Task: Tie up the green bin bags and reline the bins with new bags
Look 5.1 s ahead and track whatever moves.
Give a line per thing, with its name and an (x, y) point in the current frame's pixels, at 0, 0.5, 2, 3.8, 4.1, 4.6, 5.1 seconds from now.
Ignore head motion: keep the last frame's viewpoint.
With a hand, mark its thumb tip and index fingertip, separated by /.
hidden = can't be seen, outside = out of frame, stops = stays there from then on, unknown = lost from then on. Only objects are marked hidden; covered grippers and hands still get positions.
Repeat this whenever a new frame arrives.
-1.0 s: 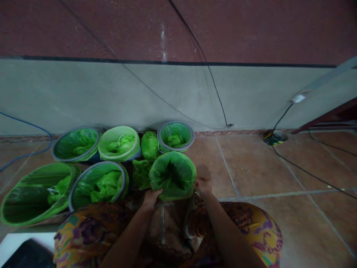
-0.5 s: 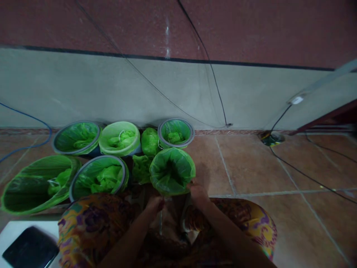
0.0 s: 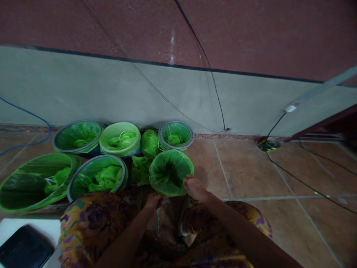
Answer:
left hand: (164, 198)/(162, 198) (161, 198)/(161, 199) (155, 189)/(154, 189) (158, 182)/(152, 177) (163, 183)/(164, 180) (163, 195)/(167, 193) (157, 194)/(163, 193)

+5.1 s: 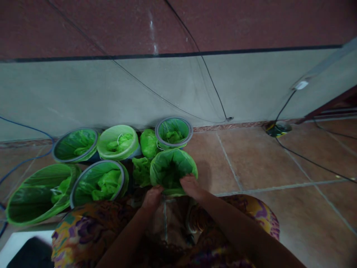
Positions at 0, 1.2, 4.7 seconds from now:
small bin lined with green bag: (173, 172) (173, 173) (178, 179)
left hand: (159, 195)/(165, 193) (165, 196)/(167, 195) (163, 209)/(170, 198)
right hand: (184, 184)/(182, 187) (183, 195)/(180, 193) unknown

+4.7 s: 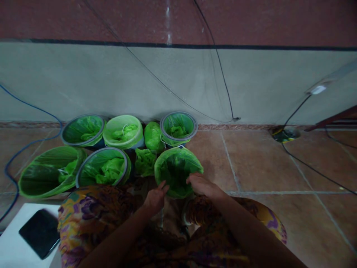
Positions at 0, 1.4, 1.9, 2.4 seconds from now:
left hand: (161, 198)/(169, 188) (169, 202)/(173, 199) (157, 185)/(164, 182) (164, 202)/(166, 203)

